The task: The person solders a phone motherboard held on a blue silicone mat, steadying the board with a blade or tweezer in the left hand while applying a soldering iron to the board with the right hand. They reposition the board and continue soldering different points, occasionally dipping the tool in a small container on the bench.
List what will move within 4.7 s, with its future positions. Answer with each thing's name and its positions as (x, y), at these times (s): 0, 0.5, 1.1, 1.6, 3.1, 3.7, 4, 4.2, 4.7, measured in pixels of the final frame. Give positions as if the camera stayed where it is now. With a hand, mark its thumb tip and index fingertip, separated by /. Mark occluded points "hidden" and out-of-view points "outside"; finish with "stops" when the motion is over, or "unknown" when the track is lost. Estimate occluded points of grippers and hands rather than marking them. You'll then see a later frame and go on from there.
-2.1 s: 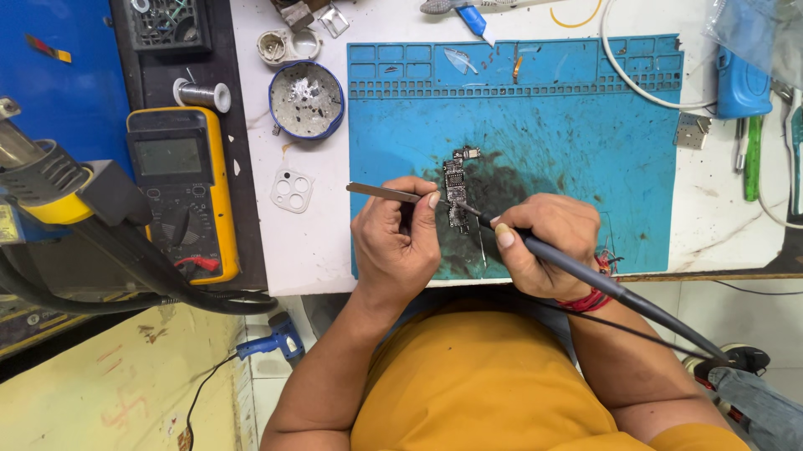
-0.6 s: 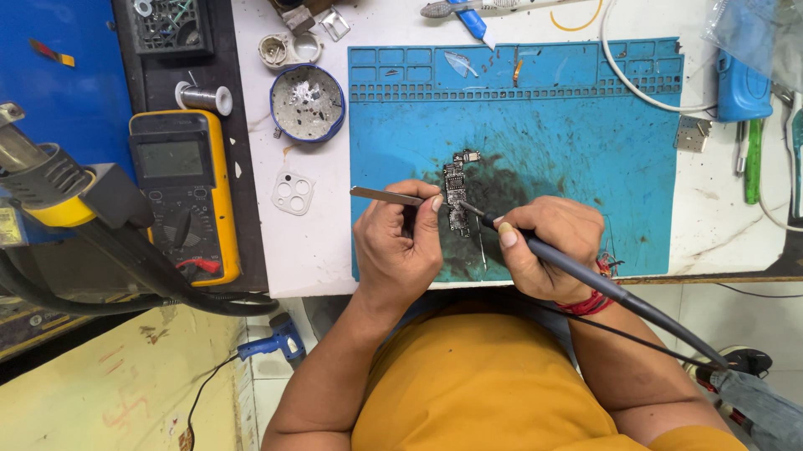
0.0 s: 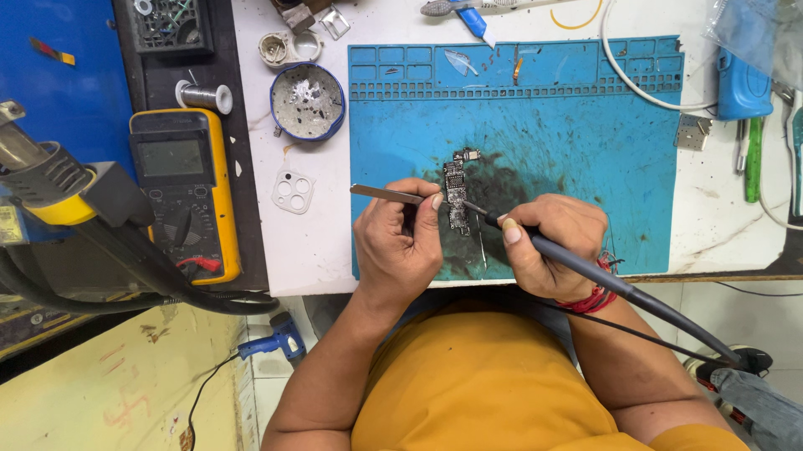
black soldering iron: (557, 252) (563, 255) (541, 231) (488, 236) (531, 252) (531, 250) stops
phone motherboard: (455, 189) (457, 190) (452, 185) (442, 190) (444, 186) (445, 184) (445, 179) stops
left hand: (437, 194)/(432, 188) (437, 192)/(433, 188) (430, 186)/(426, 182) (431, 194)/(428, 187) (434, 187)/(430, 181) (433, 184)/(429, 177) (434, 179)/(430, 175) stops
right hand: (509, 218)/(515, 222) (516, 214)/(518, 220) (503, 196)/(503, 182) (464, 226)/(470, 196) (492, 227)/(499, 225) (494, 224)/(500, 222) stops

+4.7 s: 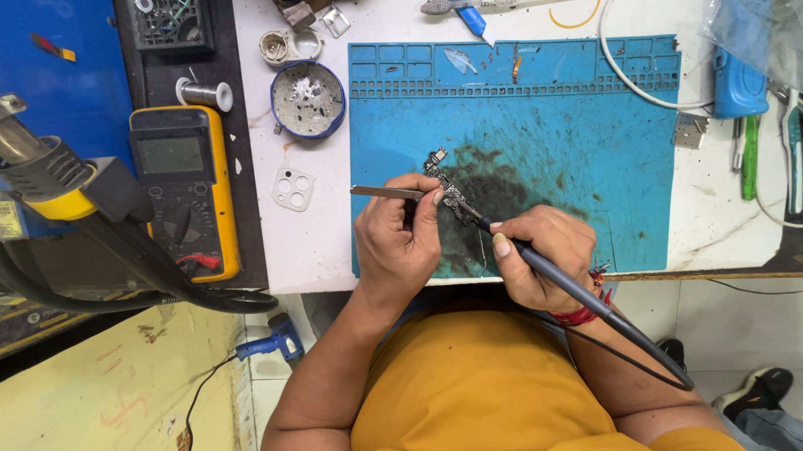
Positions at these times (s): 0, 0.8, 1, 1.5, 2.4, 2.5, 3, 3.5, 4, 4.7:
right hand: (499, 232)/(504, 230) (499, 233)/(501, 230) (498, 232)/(500, 229) (497, 232)/(501, 232) (495, 230)/(497, 228) (497, 227)/(502, 227) (494, 229)/(497, 227) (509, 218)/(518, 209) (499, 228)/(505, 223) (500, 225)/(505, 225)

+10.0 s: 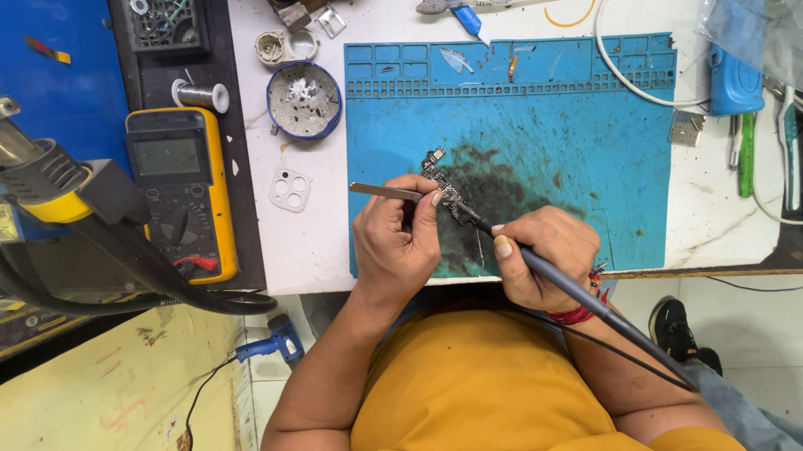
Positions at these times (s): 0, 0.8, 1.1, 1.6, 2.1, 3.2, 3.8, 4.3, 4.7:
black soldering iron: (537, 263) (535, 266) (533, 266) (536, 266) (536, 264) (535, 266) (545, 256) (504, 217) (542, 249)
right hand: (499, 233)/(503, 233) (500, 235)/(502, 236) (499, 235)/(503, 236) (501, 233)/(503, 235) (501, 231)/(504, 235) (500, 233)/(502, 237) (497, 221)/(503, 206) (477, 205)/(492, 178) (504, 219)/(515, 206)

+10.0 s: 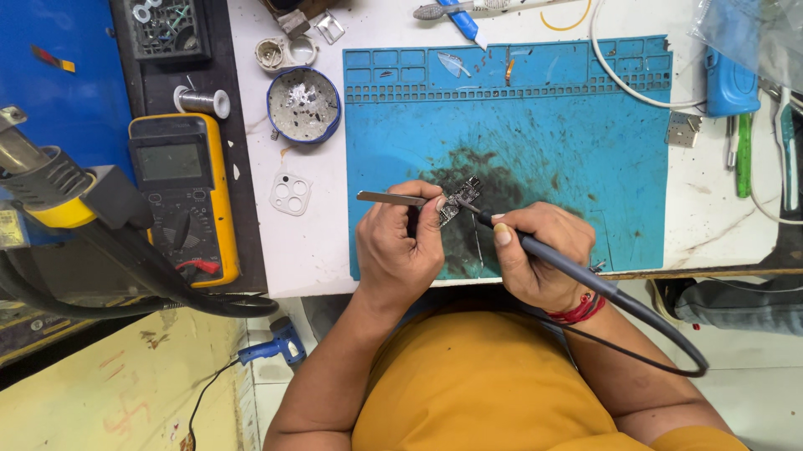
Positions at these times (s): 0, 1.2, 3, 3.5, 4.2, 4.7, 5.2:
black soldering iron: (547, 253) (545, 253) (533, 256) (511, 251) (493, 242) (516, 230) (539, 257)
metal tweezers: (399, 199) (396, 201) (394, 200) (378, 206) (380, 237) (373, 220) (386, 198)
left hand: (439, 195)/(433, 191) (436, 194)/(430, 190) (435, 193)/(429, 189) (424, 197)/(418, 189) (416, 227)/(410, 217) (418, 212)/(412, 201) (429, 195)/(422, 193)
right hand: (499, 220)/(502, 220) (492, 222)/(503, 216) (488, 223)/(496, 219) (479, 221)/(480, 205) (474, 227)/(469, 197) (481, 217)/(508, 181) (493, 227)/(498, 222)

